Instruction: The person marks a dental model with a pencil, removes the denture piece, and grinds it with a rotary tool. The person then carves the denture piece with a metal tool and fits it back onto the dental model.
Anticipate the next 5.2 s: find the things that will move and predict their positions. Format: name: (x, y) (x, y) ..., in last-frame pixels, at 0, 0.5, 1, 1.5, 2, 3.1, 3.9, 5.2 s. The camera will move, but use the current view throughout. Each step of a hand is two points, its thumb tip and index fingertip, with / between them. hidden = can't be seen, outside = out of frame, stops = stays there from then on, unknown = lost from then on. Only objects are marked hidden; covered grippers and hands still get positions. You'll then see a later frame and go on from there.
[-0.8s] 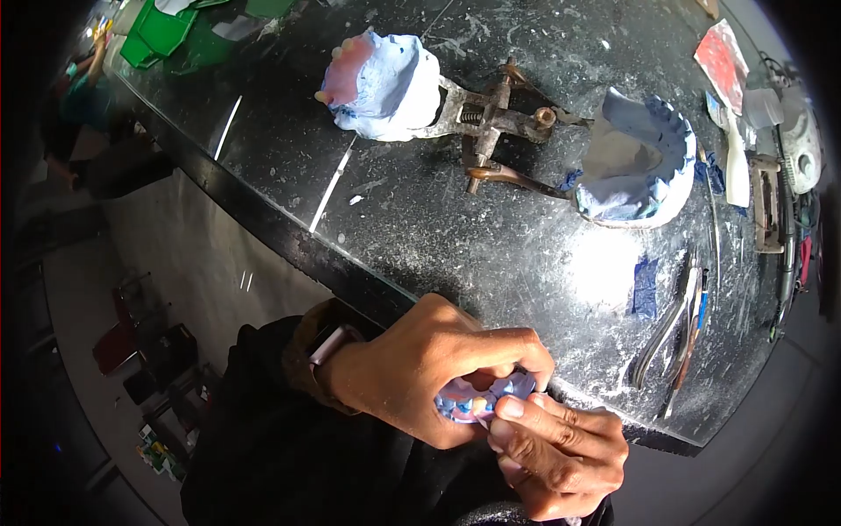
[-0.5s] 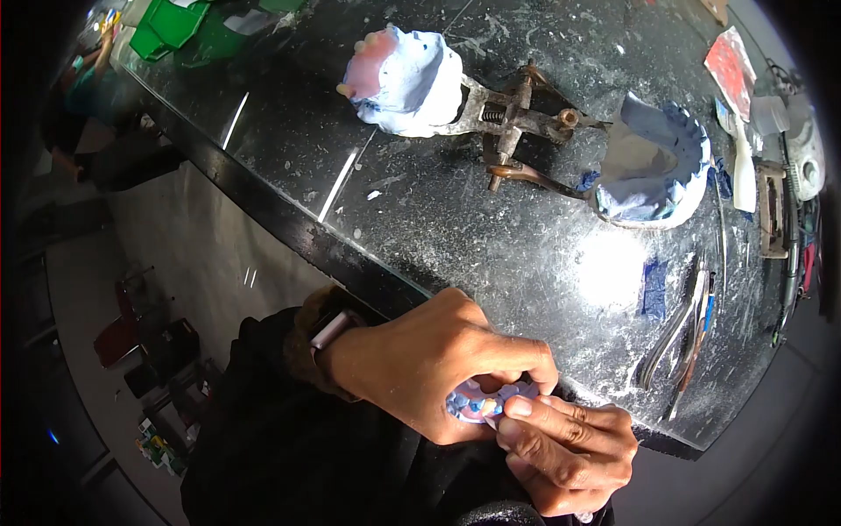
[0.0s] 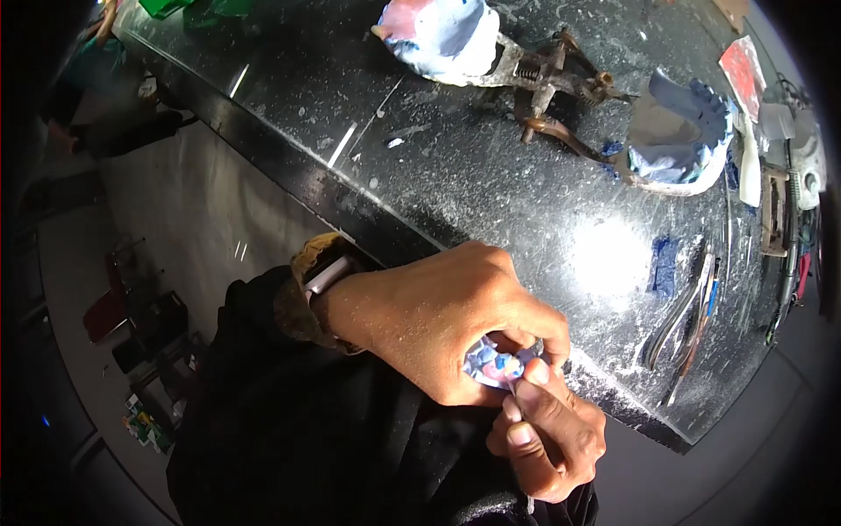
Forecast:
blue dental model with pink denture piece: (499, 362) (504, 360) (535, 359) (562, 346) (624, 374) (621, 410) (617, 428) (653, 436)
metal carving tool: (523, 431) (536, 433) (565, 456) (652, 447) (691, 329) stops
left hand: (503, 390)/(551, 368) (509, 392)/(561, 360) (550, 393)/(581, 321) (538, 383)/(593, 283) (596, 442)/(655, 324) (606, 433)/(649, 371) (613, 483)/(658, 434) (607, 481)/(689, 412)
right hand: (510, 398)/(522, 428) (511, 401)/(529, 421) (520, 430)/(567, 448) (675, 446)/(664, 427) (583, 442)/(675, 372) (605, 401)/(674, 399) (571, 425)/(622, 438) (639, 422)/(689, 413)

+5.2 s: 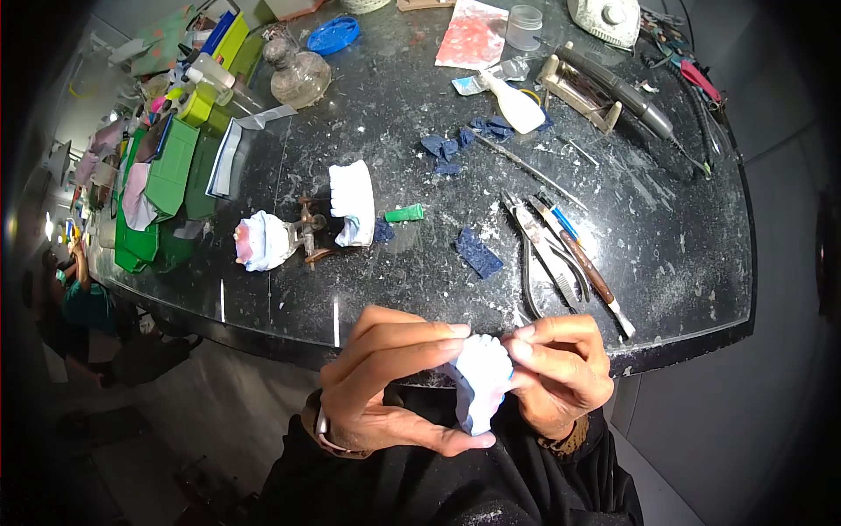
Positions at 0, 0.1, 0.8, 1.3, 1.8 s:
blue dental model with pink denture piece: (480, 381) (478, 378) (445, 343) (429, 342) (442, 349)
left hand: (487, 439)/(454, 346) (490, 436)/(453, 347) (466, 403)/(421, 297) (439, 388)/(399, 289) (427, 415)/(416, 298)
right hand: (484, 377)/(507, 343) (481, 379)/(506, 350) (489, 399)/(506, 390) (498, 350)/(518, 339) (496, 365)/(515, 357)

